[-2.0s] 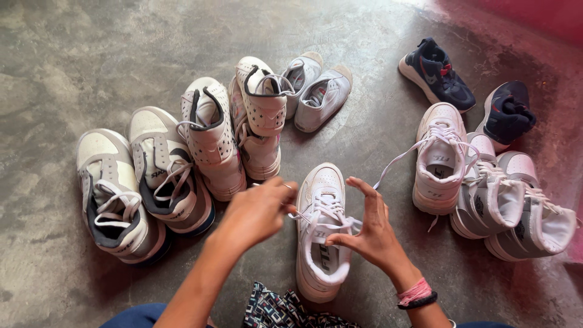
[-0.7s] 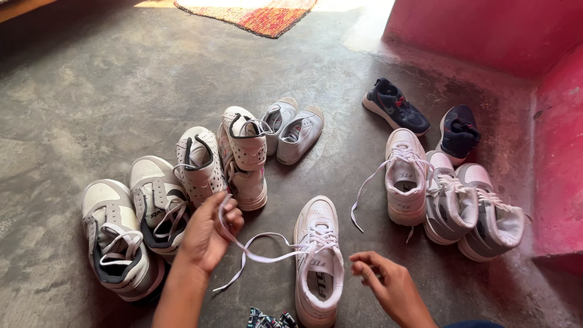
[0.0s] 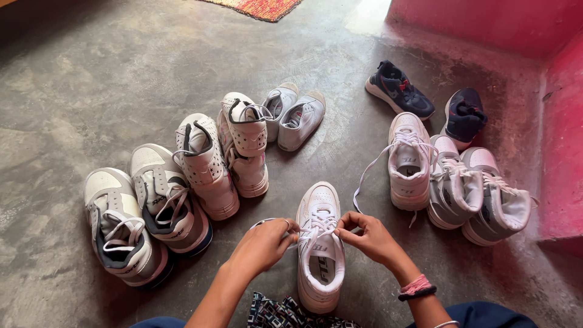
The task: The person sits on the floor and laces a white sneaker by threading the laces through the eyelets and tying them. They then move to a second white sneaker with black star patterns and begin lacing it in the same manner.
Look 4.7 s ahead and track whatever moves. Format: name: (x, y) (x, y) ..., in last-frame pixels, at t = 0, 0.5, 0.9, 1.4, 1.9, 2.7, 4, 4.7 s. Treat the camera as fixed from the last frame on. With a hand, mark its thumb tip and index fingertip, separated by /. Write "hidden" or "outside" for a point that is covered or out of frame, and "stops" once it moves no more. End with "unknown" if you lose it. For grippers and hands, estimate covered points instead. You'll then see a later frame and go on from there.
white lace of plain sneaker: (301, 233) (300, 236) (300, 235) (293, 235) (286, 236) (288, 229) (261, 235) (324, 225)
left hand: (297, 237)/(296, 230) (297, 244)/(292, 237) (300, 246)/(296, 237) (280, 239)/(277, 234) (268, 238)/(263, 236) (270, 212)/(271, 219) (186, 173)/(188, 163) (323, 238)/(329, 229)
right hand: (337, 231)/(339, 233) (334, 230)/(339, 228) (333, 233)/(340, 227) (340, 236)/(340, 225) (337, 242)/(342, 220) (343, 217)/(339, 212) (325, 242)/(333, 215) (338, 241)/(341, 218)

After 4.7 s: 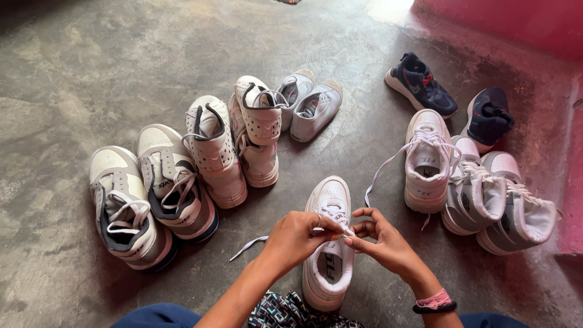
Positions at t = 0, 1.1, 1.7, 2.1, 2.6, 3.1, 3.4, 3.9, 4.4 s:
white low-top sneaker: (328, 244) (322, 232) (324, 233) (328, 237) (327, 237) (325, 239) (336, 232) (399, 136) (378, 140)
white lace of plain sneaker: (335, 223) (338, 223) (337, 223) (352, 228) (401, 225) (346, 232) (389, 154) stops
left hand: (335, 238)/(342, 228) (334, 232)/(329, 223) (336, 232)/(332, 224) (316, 243)/(316, 197) (315, 245)/(311, 198) (320, 238)/(300, 208) (284, 249)/(282, 199) (291, 271)/(287, 206) (294, 185)/(283, 162)
right hand: (347, 241)/(352, 217) (344, 234)/(349, 216) (347, 234)/(344, 224) (381, 220)/(380, 213) (522, 213)/(522, 213) (370, 246)/(375, 233) (337, 286)/(332, 267) (399, 189)/(398, 172) (331, 227)/(347, 199)

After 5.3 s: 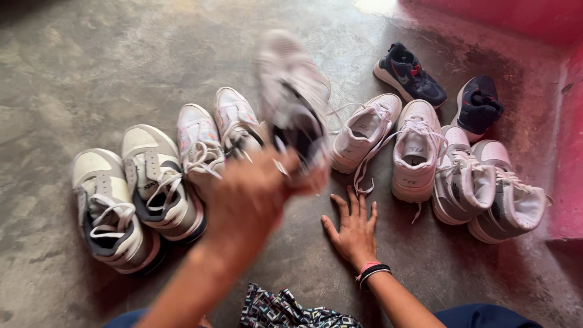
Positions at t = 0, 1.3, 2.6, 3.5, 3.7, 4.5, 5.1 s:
white star-patterned sneaker, left foot: (279, 114) (267, 265) (268, 227) (262, 229) (254, 243) stops
white star-patterned sneaker, right foot: (305, 123) (313, 247) (330, 235) (319, 240) (313, 238) (311, 251) (308, 250)
white lace of star-patterned sneaker: (261, 94) (261, 94) (261, 94) (329, 243) (334, 249) (348, 277) (362, 177)
left hand: (289, 178)/(286, 167) (266, 262)/(260, 233) (270, 248)/(261, 224) (278, 242)/(264, 224) (295, 245)/(295, 227) (326, 267)/(311, 237) (199, 185)/(217, 193)
right hand: (325, 219)/(336, 196) (381, 268)/(376, 232) (354, 248)/(353, 226) (341, 248)/(340, 232) (356, 253)/(353, 238) (351, 233)/(340, 229) (528, 180)/(517, 177)

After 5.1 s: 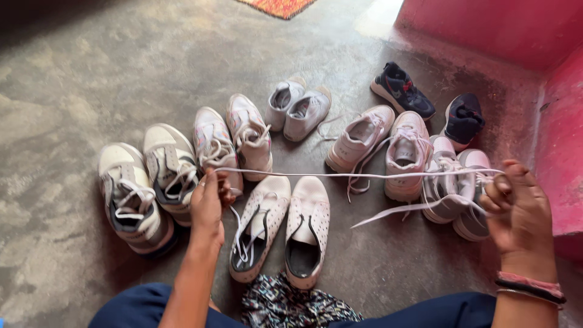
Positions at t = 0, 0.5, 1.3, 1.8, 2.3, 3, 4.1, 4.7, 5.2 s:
white lace of star-patterned sneaker: (360, 175) (385, 204) (384, 202) (381, 191) (383, 200) (391, 204) (375, 203) stops
left hand: (216, 171)/(230, 179) (316, 226)/(310, 229) (319, 224)/(322, 207) (281, 203)/(285, 206) (321, 225)/(324, 216) (311, 210)/(312, 200) (318, 208)/(317, 203) (319, 209)/(316, 204) (312, 211)/(315, 202)
right hand: (497, 167)/(489, 165) (322, 227)/(318, 224) (331, 228)/(331, 223) (416, 185)/(411, 189) (346, 214)/(344, 210) (329, 213)/(329, 192) (327, 207)/(329, 204) (330, 210)/(330, 205) (313, 216)/(321, 194)

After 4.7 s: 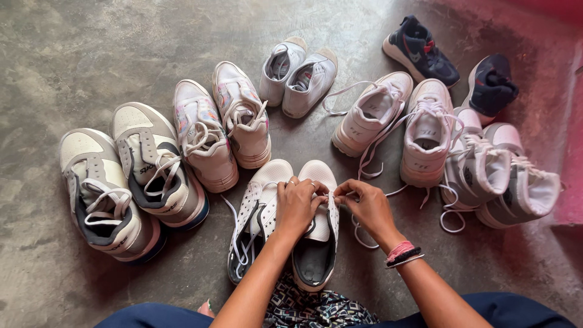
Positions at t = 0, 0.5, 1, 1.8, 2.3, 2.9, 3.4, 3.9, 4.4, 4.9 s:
white star-patterned sneaker, right foot: (316, 225) (316, 228) (314, 231) (315, 230) (333, 240) (320, 232) (323, 236) (325, 236) stops
white lace of star-patterned sneaker: (392, 193) (391, 196) (392, 198) (291, 193) (404, 219) (397, 210) stops
left hand: (326, 199)/(324, 193) (318, 201)/(322, 190) (317, 201)/(319, 194) (98, 167)/(88, 165) (320, 192)/(314, 184) (314, 218)/(290, 198) (291, 210)/(294, 198) (301, 211)/(296, 198) (298, 206)/(296, 200) (284, 186)/(275, 184)
right hand: (339, 200)/(339, 193) (321, 209)/(329, 182) (322, 214)/(330, 192) (320, 219)/(327, 192) (335, 191)/(327, 180) (325, 191)/(325, 188) (314, 203)/(317, 200) (310, 207)/(314, 204) (310, 206)/(311, 202) (311, 216)/(317, 186)

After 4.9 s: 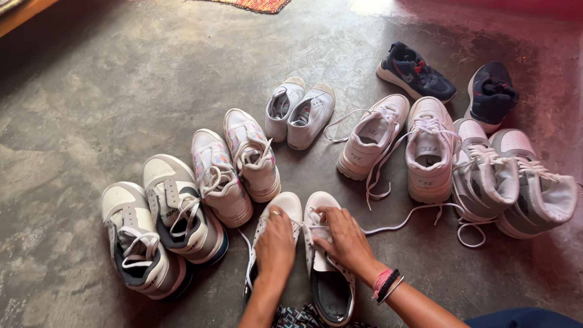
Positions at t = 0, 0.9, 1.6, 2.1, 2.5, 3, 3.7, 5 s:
white star-patterned sneaker, right foot: (328, 258) (317, 262) (323, 261) (317, 266) (317, 266) (317, 266) (317, 266) (326, 259)
white lace of star-patterned sneaker: (396, 227) (381, 228) (312, 227) (291, 233) (317, 230) (335, 214) (335, 233) (198, 221)
left hand: (286, 214)/(279, 213) (301, 222)/(292, 222) (202, 213)/(204, 224) (47, 206)/(68, 216) (245, 195)/(246, 175) (327, 218)/(330, 218) (304, 209)/(306, 207) (79, 205)/(93, 206)
right hand: (315, 241)/(317, 211) (315, 243)/(317, 200) (317, 239)/(323, 193) (390, 181)/(392, 171) (421, 168)/(413, 162) (337, 219)/(340, 208) (366, 204)/(360, 196) (311, 237)/(302, 218)

